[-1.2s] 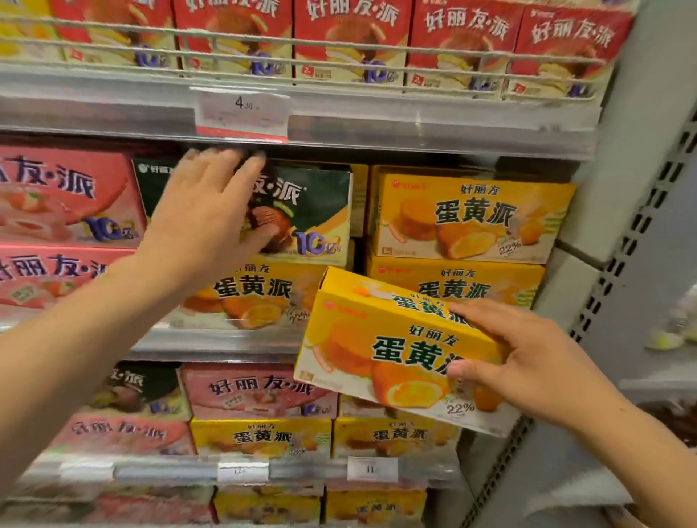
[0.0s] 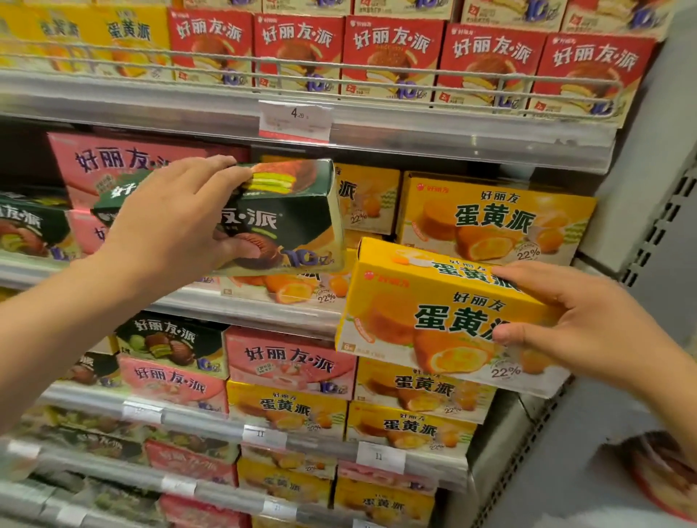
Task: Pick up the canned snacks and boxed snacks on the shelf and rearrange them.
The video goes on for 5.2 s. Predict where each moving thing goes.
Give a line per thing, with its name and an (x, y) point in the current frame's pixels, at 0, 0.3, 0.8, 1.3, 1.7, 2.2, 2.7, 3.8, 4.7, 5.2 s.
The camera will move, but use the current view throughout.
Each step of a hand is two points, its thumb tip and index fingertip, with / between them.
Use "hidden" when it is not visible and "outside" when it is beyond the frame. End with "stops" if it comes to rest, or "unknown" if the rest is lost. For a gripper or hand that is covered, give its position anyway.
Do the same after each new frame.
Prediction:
yellow egg-yolk pie box: (455, 321) (411, 233) (331, 215) (313, 206) (310, 206) (308, 205) stops
dark green matcha pie box: (223, 218) (137, 271) (111, 318) (129, 324) (156, 324) (185, 326) (246, 332) (239, 350) (255, 351) (254, 344)
yellow egg-yolk pie box: (495, 223) (495, 223) (495, 223) (495, 223) (495, 223) (495, 223) (482, 217) (482, 219) (466, 215) (466, 219)
yellow egg-yolk pie box: (474, 298) (474, 298) (474, 298) (474, 298) (474, 298) (474, 298) (474, 298) (475, 305) (456, 299) (456, 299)
left hand: (248, 255)/(240, 169) (153, 313)/(156, 229) (120, 361)/(129, 281) (132, 368)/(145, 289) (161, 366)/(174, 290) (191, 370)/(204, 297) (249, 373)/(263, 301) (244, 401)/(253, 325) (255, 401)/(268, 326) (253, 390)/(268, 317)
right hand: (498, 343)/(482, 266) (427, 243)/(419, 166) (321, 216)/(336, 163) (301, 200)/(332, 190) (320, 229)/(339, 159) (333, 223)/(350, 156) (444, 220)/(468, 178) (387, 273)/(391, 275) (442, 228)/(464, 179) (448, 216)/(468, 181)

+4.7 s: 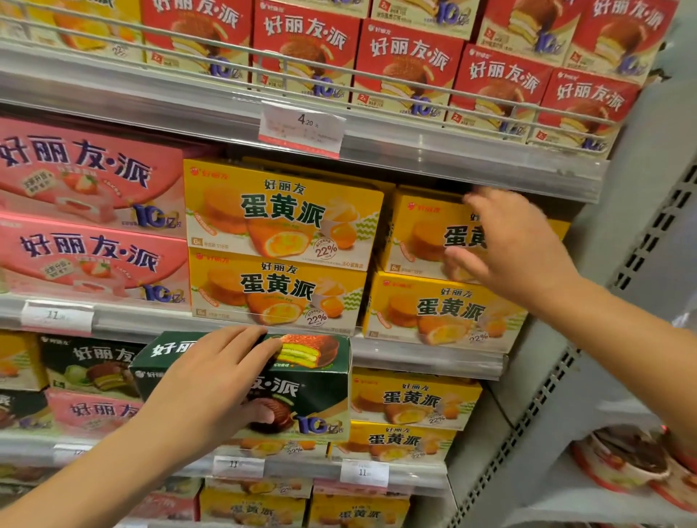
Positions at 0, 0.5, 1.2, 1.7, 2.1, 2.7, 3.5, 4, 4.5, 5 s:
dark green matcha pie box: (246, 384) (245, 376) (25, 442) outside outside outside outside outside outside outside
yellow egg-yolk pie box: (474, 237) (471, 241) (375, 245) hidden hidden hidden hidden hidden hidden hidden
left hand: (250, 442)/(260, 354) (247, 430)/(260, 344) (76, 480)/(62, 364) outside outside outside outside outside outside outside
right hand: (448, 250)/(468, 200) (450, 235)/(465, 200) (134, 425)/(121, 352) outside outside outside outside outside outside outside

